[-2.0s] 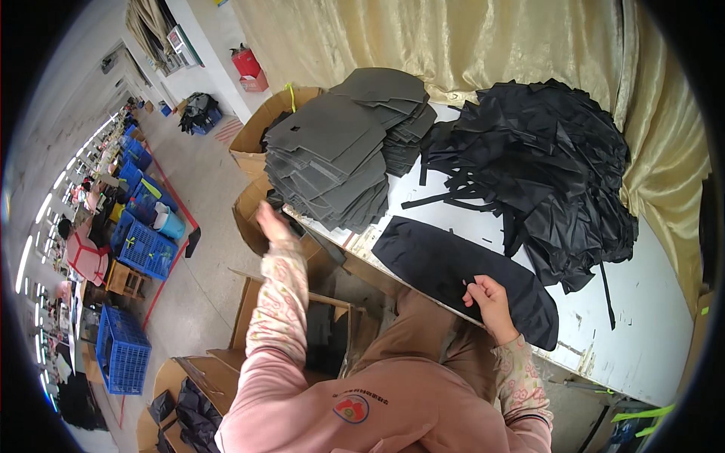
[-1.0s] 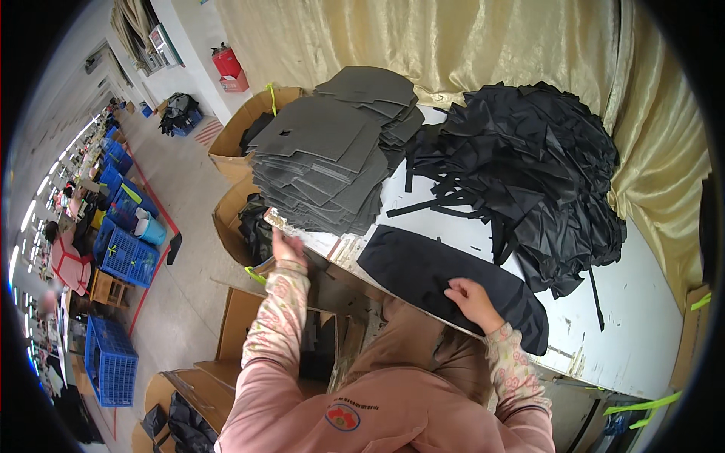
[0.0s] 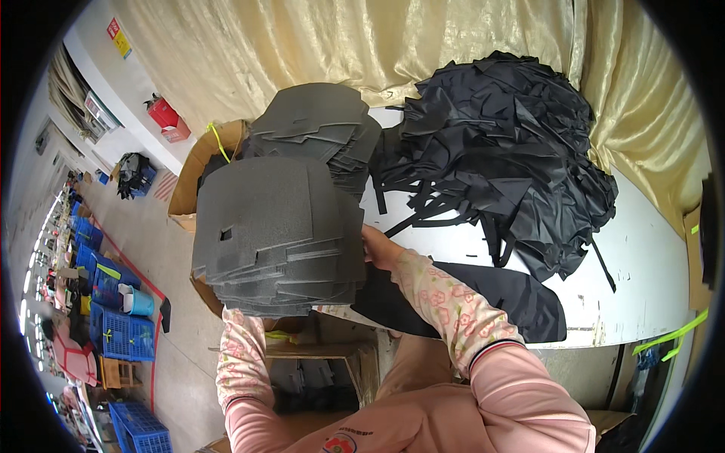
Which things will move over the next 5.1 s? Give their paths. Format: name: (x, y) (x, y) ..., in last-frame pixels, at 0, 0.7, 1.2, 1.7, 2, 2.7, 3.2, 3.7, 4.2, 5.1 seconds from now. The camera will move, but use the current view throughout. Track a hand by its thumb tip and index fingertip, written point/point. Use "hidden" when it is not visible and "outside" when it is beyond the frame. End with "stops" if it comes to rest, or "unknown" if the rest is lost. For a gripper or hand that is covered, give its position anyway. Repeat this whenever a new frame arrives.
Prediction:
stack of grey foam pads: (278, 236) (327, 216) (459, 185) (433, 187) (418, 191) (531, 233) stops
grey foam pad: (256, 210) (294, 171) (449, 136) (429, 151) (418, 151) (445, 128) (432, 122) (434, 118) (548, 163) (550, 304)
black fabric panel with strap: (481, 292) (481, 292) (481, 292) (481, 292) (481, 292) (481, 292) (481, 292) (495, 321) (584, 387) (568, 401)
left hand: (233, 285)/(247, 281) (262, 264)/(279, 260) (357, 184)/(372, 181) (338, 206)/(356, 202) (346, 233)/(354, 205) (366, 206)/(359, 188) (376, 165)/(381, 124) (394, 162)/(408, 124) (469, 217)/(475, 195) (480, 335)/(520, 314)
right hand: (351, 219)/(340, 233) (415, 198)/(396, 210) (497, 215)/(478, 224) unknown

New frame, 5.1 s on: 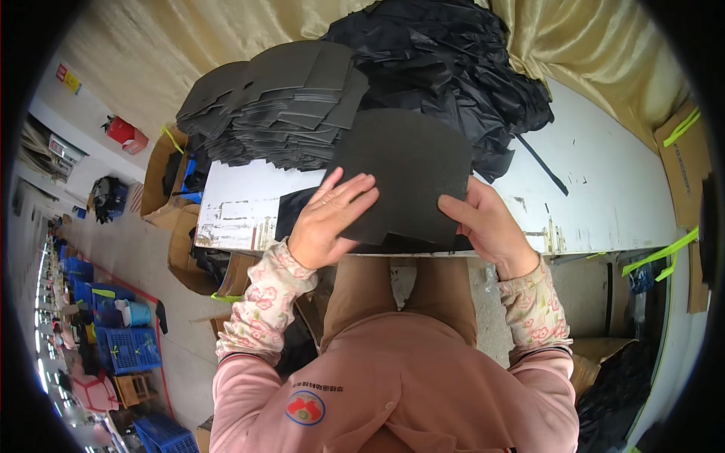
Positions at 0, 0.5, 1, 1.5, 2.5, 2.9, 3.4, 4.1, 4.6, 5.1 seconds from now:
grey foam pad: (402, 176) (439, 219) (439, 219) (439, 222) (447, 217) (444, 216) (474, 224) stops
black fabric panel with strap: (297, 212) (376, 215) (375, 217) (375, 219) (383, 212) (375, 207) stops
black fabric panel with strap: hidden hidden hidden hidden hidden (453, 136) (451, 142) (446, 161) (451, 111) (433, 147)
left hand: (348, 225)/(371, 192) (240, 223)/(237, 215) (403, 269)/(418, 277) (430, 247)/(433, 239) (435, 285)/(441, 266) (430, 281)/(440, 244) (454, 196)/(444, 169) (472, 214)/(463, 192) (476, 184)/(465, 159) (293, 202)/(291, 193)
right hand: (443, 211)/(432, 183) (477, 231)/(479, 224) (480, 236)/(480, 231) (482, 240)/(484, 233) (491, 228)/(500, 219) (452, 164)/(459, 151) (490, 170)/(490, 155) (507, 159)/(508, 155) (469, 10)/outside (598, 106)/(590, 98)

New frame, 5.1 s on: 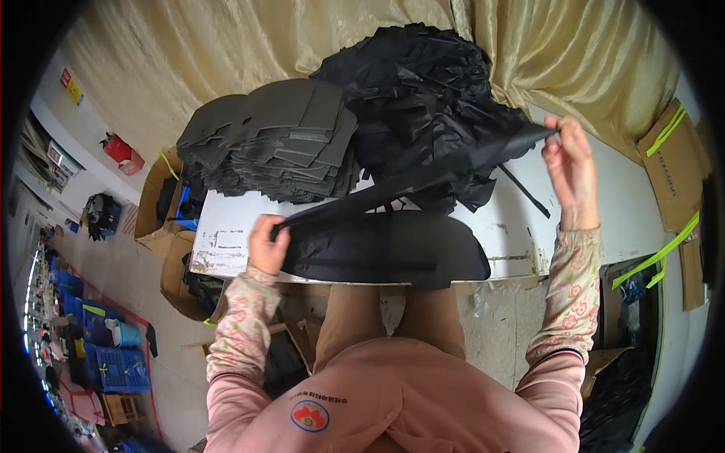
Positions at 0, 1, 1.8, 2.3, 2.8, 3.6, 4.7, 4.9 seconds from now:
grey foam pad: (285, 104) (285, 104) (285, 104) (285, 104) (285, 104) (274, 108) (403, 232) (389, 220)
black fabric panel with strap: (413, 181) (378, 247) (380, 244) (382, 246) (374, 248) (354, 248) (325, 229) (295, 233)
left hand: (285, 233)/(283, 225) (289, 260)/(294, 252) (290, 265)/(291, 259) (287, 258)/(289, 264) (269, 254)/(272, 252) (257, 147)/(248, 113) (344, 258)/(359, 229) (327, 258)/(360, 226)
right hand: (566, 129)/(559, 123) (458, 278)/(455, 268) (466, 271)/(458, 261) (476, 269)/(468, 267) (432, 304)/(421, 268) (356, 238)/(349, 236) (366, 260)/(362, 241) (426, 285)/(396, 247)

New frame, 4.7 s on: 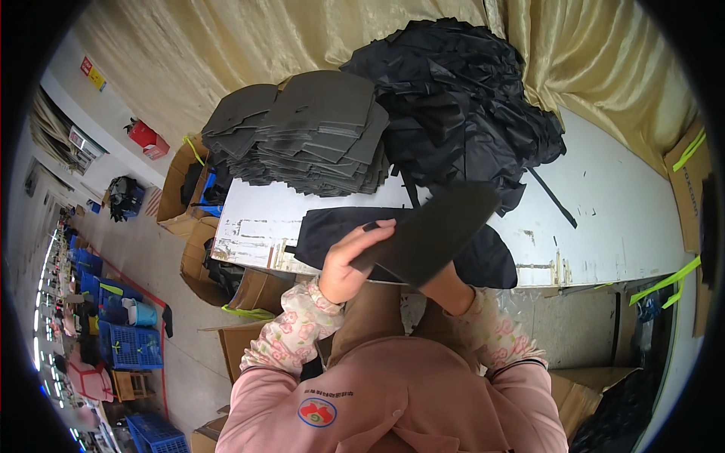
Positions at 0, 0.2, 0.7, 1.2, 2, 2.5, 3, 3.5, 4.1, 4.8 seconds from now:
grey foam pad: (431, 234) (418, 221) (449, 250) (457, 251) (450, 252) (460, 249) (459, 249) (449, 265) stops
black fabric panel with strap: (351, 224) (323, 227) (397, 241) (392, 243) (382, 243) (394, 238) (327, 234) stops
black fabric panel with strap: hidden hidden hidden hidden hidden hidden (438, 153) (428, 175) (439, 229) (429, 229)
left hand: (369, 256)/(387, 228) (352, 255)/(388, 226) (270, 231)/(268, 220) (397, 293)/(411, 299) (440, 274)/(444, 265) (451, 313)/(458, 326) (443, 310)/(457, 274) (422, 209)/(422, 192) (417, 240)/(411, 218) (438, 216)/(437, 187)
right hand: (390, 260)/(389, 239) (449, 290)/(423, 249) (480, 262)/(481, 253) (494, 259)/(493, 250) (489, 263)/(494, 247) (496, 261)/(502, 246) (452, 161)/(448, 154) (473, 216)/(467, 199) (481, 255)/(471, 242) (453, 202)/(426, 167)

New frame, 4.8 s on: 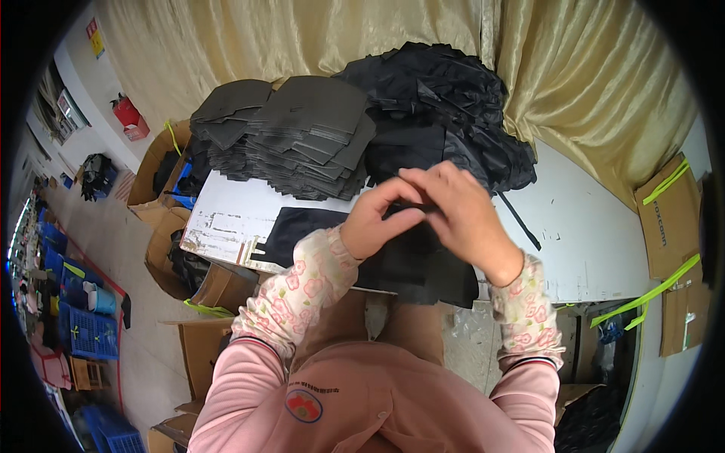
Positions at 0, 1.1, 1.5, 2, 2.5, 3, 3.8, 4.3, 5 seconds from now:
grey foam pad: (308, 103) (308, 103) (308, 103) (308, 103) (308, 103) (313, 103) (412, 237) (394, 220) (421, 265)
black fabric panel with strap: (410, 236) (383, 226) (377, 254) (370, 250) (360, 247) (360, 247) (316, 227) (300, 220) (359, 252)
left hand: (418, 225)/(420, 199) (248, 217)/(255, 211) (270, 253)/(278, 248) (253, 243)/(266, 229) (314, 176)/(318, 139) (290, 144)/(289, 119) (351, 255)/(368, 232) (336, 266)/(353, 221) (245, 238)/(238, 232)
right hand: (434, 213)/(414, 179) (523, 234)/(520, 230) (480, 297)/(469, 288) (413, 313)/(414, 277) (368, 260)/(364, 252) (370, 264)/(368, 262) (369, 256)/(369, 240) (430, 259)/(425, 220) (454, 282)/(457, 271)

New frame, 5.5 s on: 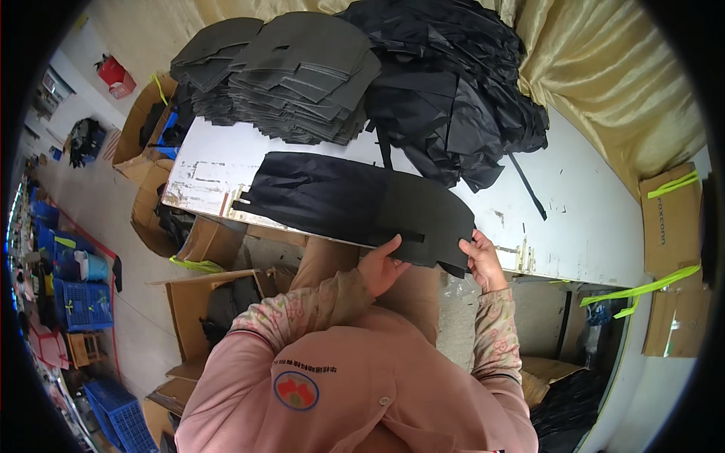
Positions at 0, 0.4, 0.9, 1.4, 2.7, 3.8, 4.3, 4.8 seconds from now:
grey foam pad: (424, 220) (425, 215) (422, 217) (430, 219) (449, 244) stops
black fabric panel with strap: (355, 202) (354, 198) (353, 199) (362, 200) (322, 176) stops
black fabric panel with strap: hidden hidden hidden hidden (442, 158) (545, 161) (455, 188) (525, 155)
left hand: (400, 240)/(411, 238) (409, 244)/(416, 236) (408, 246)/(415, 239) (410, 289)/(418, 291) (423, 172)/(427, 170) (371, 209)/(375, 200) (287, 186)/(290, 179) (412, 222)/(428, 184)
right hand: (461, 241)/(462, 232) (455, 243)/(463, 231) (453, 244)/(463, 232) (459, 243)/(467, 232) (470, 190)/(475, 188) unknown

